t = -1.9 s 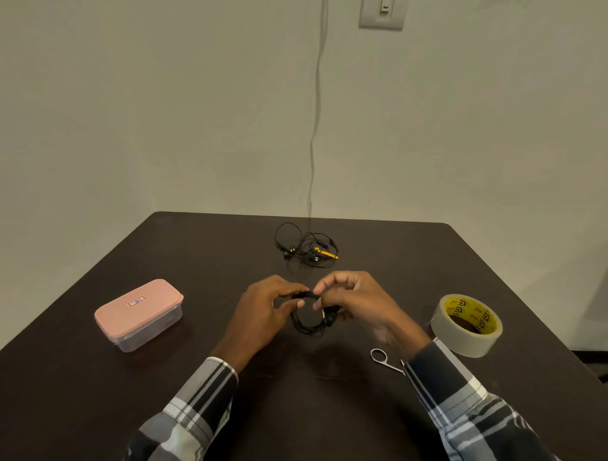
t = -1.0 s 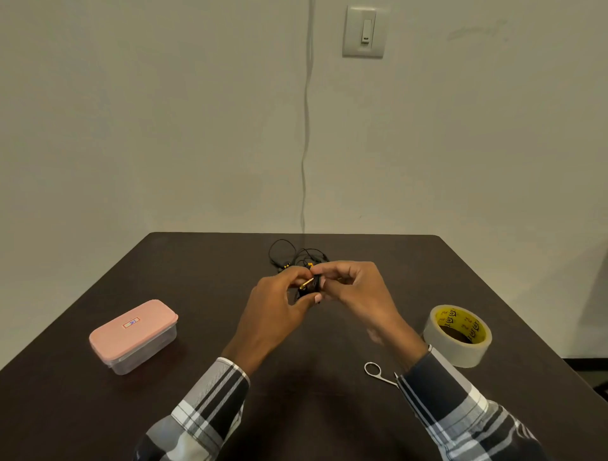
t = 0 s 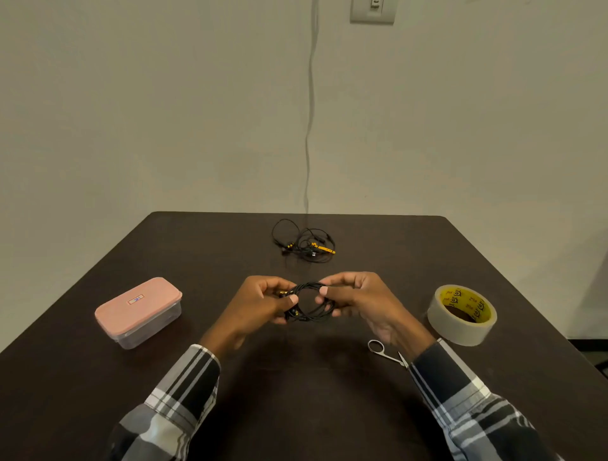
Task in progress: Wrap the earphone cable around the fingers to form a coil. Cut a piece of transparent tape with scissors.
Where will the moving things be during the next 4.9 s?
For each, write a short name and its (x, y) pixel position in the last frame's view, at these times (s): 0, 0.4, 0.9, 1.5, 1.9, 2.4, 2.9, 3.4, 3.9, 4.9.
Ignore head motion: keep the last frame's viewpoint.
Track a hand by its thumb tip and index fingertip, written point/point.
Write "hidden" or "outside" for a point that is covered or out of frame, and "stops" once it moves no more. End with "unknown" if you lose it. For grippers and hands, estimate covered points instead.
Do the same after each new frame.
black coiled earphone cable: (308, 301) (305, 324) (314, 324) stops
roll of transparent tape with yellow core: (462, 315) (462, 315) (462, 315) (462, 315) (464, 314) (462, 314) (461, 313) (422, 306) (399, 299) (376, 302)
left hand: (296, 298)/(301, 292) (293, 311)/(293, 305) (287, 298)/(287, 309) (374, 303)/(375, 302) (426, 320)/(422, 282) (432, 315)/(433, 299) (428, 307)/(429, 305) (390, 290)/(391, 294) (348, 274)/(352, 277) (364, 256)/(370, 258)
right hand: (322, 291)/(320, 286) (314, 312)/(318, 318) (318, 295)/(324, 302) (448, 280)/(449, 288) (468, 334)/(467, 305) (464, 336)/(461, 314) (468, 332)/(464, 315) (437, 310)/(438, 307) (424, 298)/(417, 296) (383, 294)/(387, 281)

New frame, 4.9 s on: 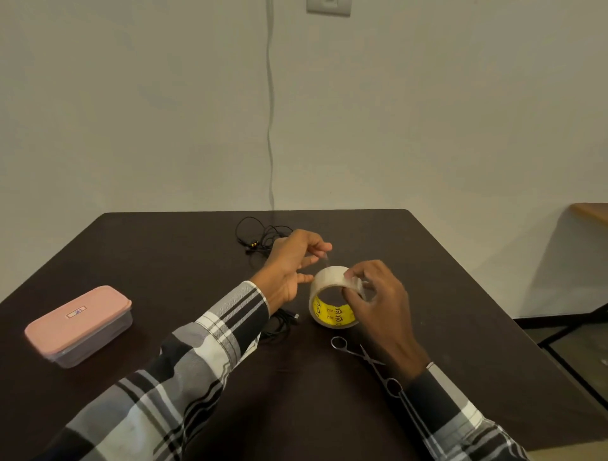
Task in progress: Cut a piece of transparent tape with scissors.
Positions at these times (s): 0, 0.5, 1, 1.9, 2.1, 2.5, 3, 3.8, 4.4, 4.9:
small silver scissors: (367, 358) (367, 358) (367, 358) (361, 349) (369, 353) (374, 315) (355, 258) (332, 264) (363, 262) (378, 268)
left hand: (324, 251)/(328, 253) (336, 243)/(330, 249) (332, 248)/(331, 248) (333, 240)/(333, 244) (333, 242)/(333, 244) (335, 244)/(333, 244) (347, 253)/(339, 246) (337, 252)/(327, 245) (320, 249)/(330, 246) (349, 249)/(335, 247)
right hand: (344, 288)/(347, 275) (352, 278)/(352, 272) (354, 287)/(356, 279) (360, 353)/(370, 350) (366, 351)/(377, 355) (380, 318)/(376, 311) (357, 264)/(365, 238) (325, 290)/(347, 251) (349, 288)/(367, 271) (371, 295)/(384, 281)

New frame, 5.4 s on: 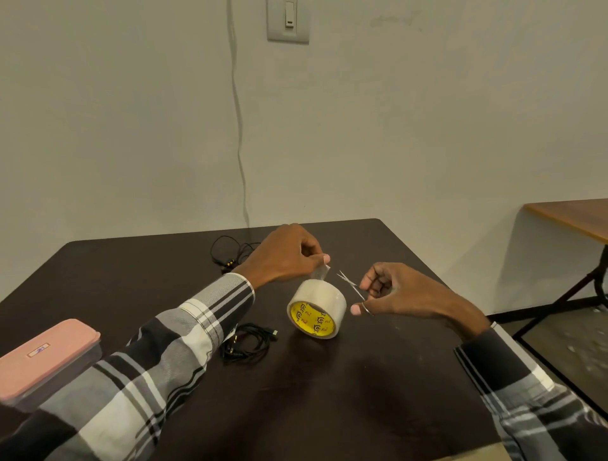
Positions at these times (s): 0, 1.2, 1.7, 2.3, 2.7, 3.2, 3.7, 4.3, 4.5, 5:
roll of transparent tape with yellow core: (316, 309) (311, 305) (318, 312) (328, 318) (329, 319) (309, 309) stops
small silver scissors: (351, 284) (344, 279) (333, 281) (344, 273) (352, 267) (356, 273) (351, 272) (344, 267) stops
left hand: (328, 256)/(325, 263) (326, 258)/(325, 257) (325, 259)/(326, 259) (328, 258)/(327, 260) (334, 253)/(329, 253) (332, 251)/(323, 252) stops
right hand: (352, 310)/(361, 289) (348, 301)/(356, 282) (327, 292)/(326, 284) (326, 303)/(331, 301) (346, 291)/(356, 271) (357, 297)/(366, 277) (352, 295)/(364, 275) (348, 293)/(358, 269) stops

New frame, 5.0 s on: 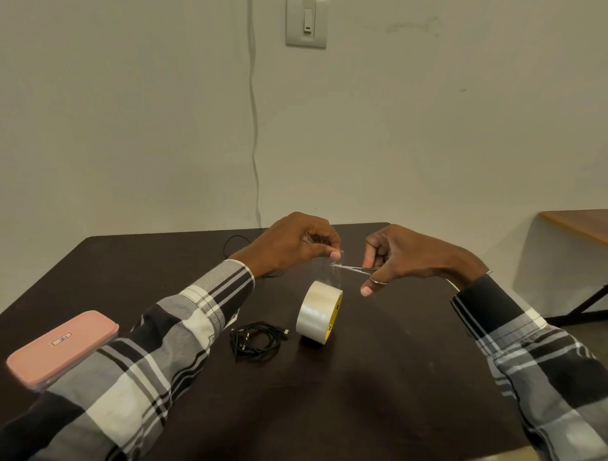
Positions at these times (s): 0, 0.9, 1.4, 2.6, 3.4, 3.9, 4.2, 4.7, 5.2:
roll of transparent tape with yellow core: (319, 312) (325, 316) (323, 320) (328, 317) (332, 313) (351, 309) (358, 311) (360, 318) (360, 318)
small silver scissors: (352, 269) (352, 275) (348, 275) (348, 277) (381, 263) (370, 277) (362, 300) (367, 304) (365, 306)
piece of transparent tape: hidden hidden hidden hidden (323, 255) (305, 271) (312, 282) stops
left hand: (339, 252)/(337, 251) (343, 256)/(341, 255) (344, 258)/(343, 256) (349, 257)/(348, 255) (341, 314)/(323, 251) (343, 291)/(307, 264) (348, 293)/(314, 277) (319, 287)/(303, 275) (306, 285)/(306, 277)
right hand: (361, 292)/(368, 270) (357, 297)/(368, 279) (357, 298)/(365, 277) (360, 299)/(369, 281) (382, 283)/(396, 273) (360, 301)/(381, 291) (365, 316)/(372, 311) (365, 315)/(370, 315) (366, 312)/(370, 310)

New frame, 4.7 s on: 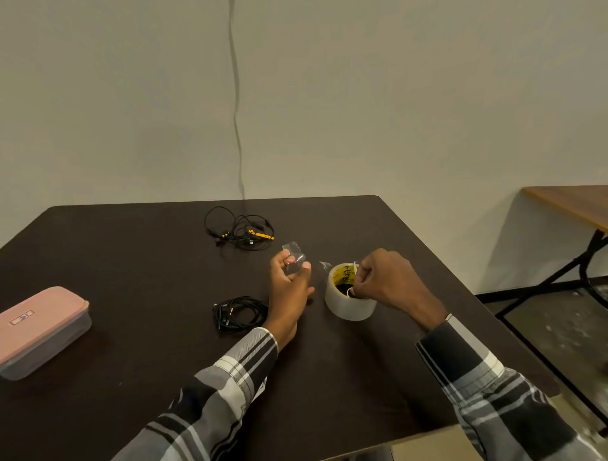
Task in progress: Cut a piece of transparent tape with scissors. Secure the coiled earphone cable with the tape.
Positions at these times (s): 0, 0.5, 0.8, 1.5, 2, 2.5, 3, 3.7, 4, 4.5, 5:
black coiled earphone cable: (240, 314) (240, 314) (240, 314) (240, 314) (240, 320) (237, 317) (237, 301) (244, 292) (254, 290) stops
piece of transparent tape: (294, 254) (296, 253) (302, 254) (266, 257) (256, 276) (246, 282) (251, 263) (258, 253) (265, 254) (268, 254) (263, 262)
left hand: (305, 261)/(288, 249) (292, 259)/(291, 251) (294, 261)/(296, 251) (250, 260)/(261, 254) (243, 301)/(233, 297) (237, 296)/(237, 296) (248, 275)/(253, 269) (253, 266)/(262, 259) (257, 269)/(267, 257) (275, 266)/(274, 254) (256, 263)/(266, 265)
right hand: (352, 289)/(357, 289) (353, 287)/(357, 284) (350, 287)/(356, 287) (269, 262)/(282, 246) (263, 279)/(274, 263) (248, 290)/(260, 266) (252, 273)/(265, 248) (254, 267)/(260, 247) (262, 266)/(268, 245) (267, 260)/(273, 243) (259, 270)/(263, 247)

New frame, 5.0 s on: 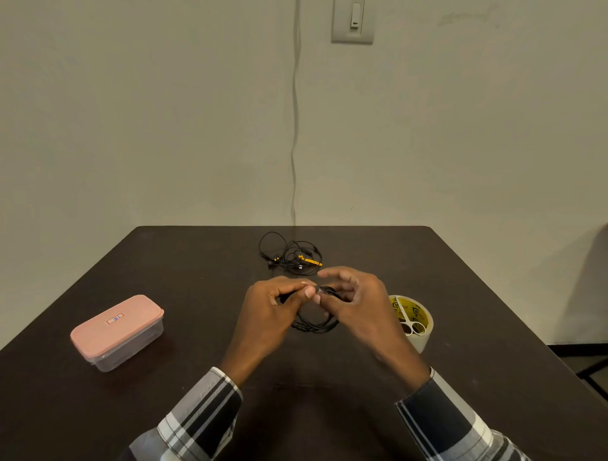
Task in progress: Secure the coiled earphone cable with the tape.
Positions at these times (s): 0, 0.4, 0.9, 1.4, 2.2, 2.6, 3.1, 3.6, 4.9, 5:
black coiled earphone cable: (313, 311) (315, 312) (316, 316) (321, 315) (321, 315) (322, 323) (324, 323) (331, 326) (312, 348) (313, 350)
piece of transparent tape: (315, 287) (313, 289) (316, 295) (323, 281) (318, 297) (319, 304) (319, 302) (328, 306) (310, 332) (311, 335)
left hand: (310, 288)/(318, 290) (315, 289)/(323, 284) (312, 297)/(319, 291) (322, 297)/(308, 255) (307, 304)/(315, 293) (316, 304)/(316, 322) (319, 301)/(325, 315) (330, 310)/(318, 323) (303, 332)/(296, 335) (303, 333)/(292, 338)
right hand: (311, 294)/(316, 273) (312, 293)/(314, 282) (314, 300)/(321, 281) (324, 283)/(338, 281) (324, 296)/(318, 300) (326, 303)/(321, 298) (317, 308)/(320, 294) (332, 293)/(334, 298) (319, 329)/(323, 334) (321, 332)/(323, 336)

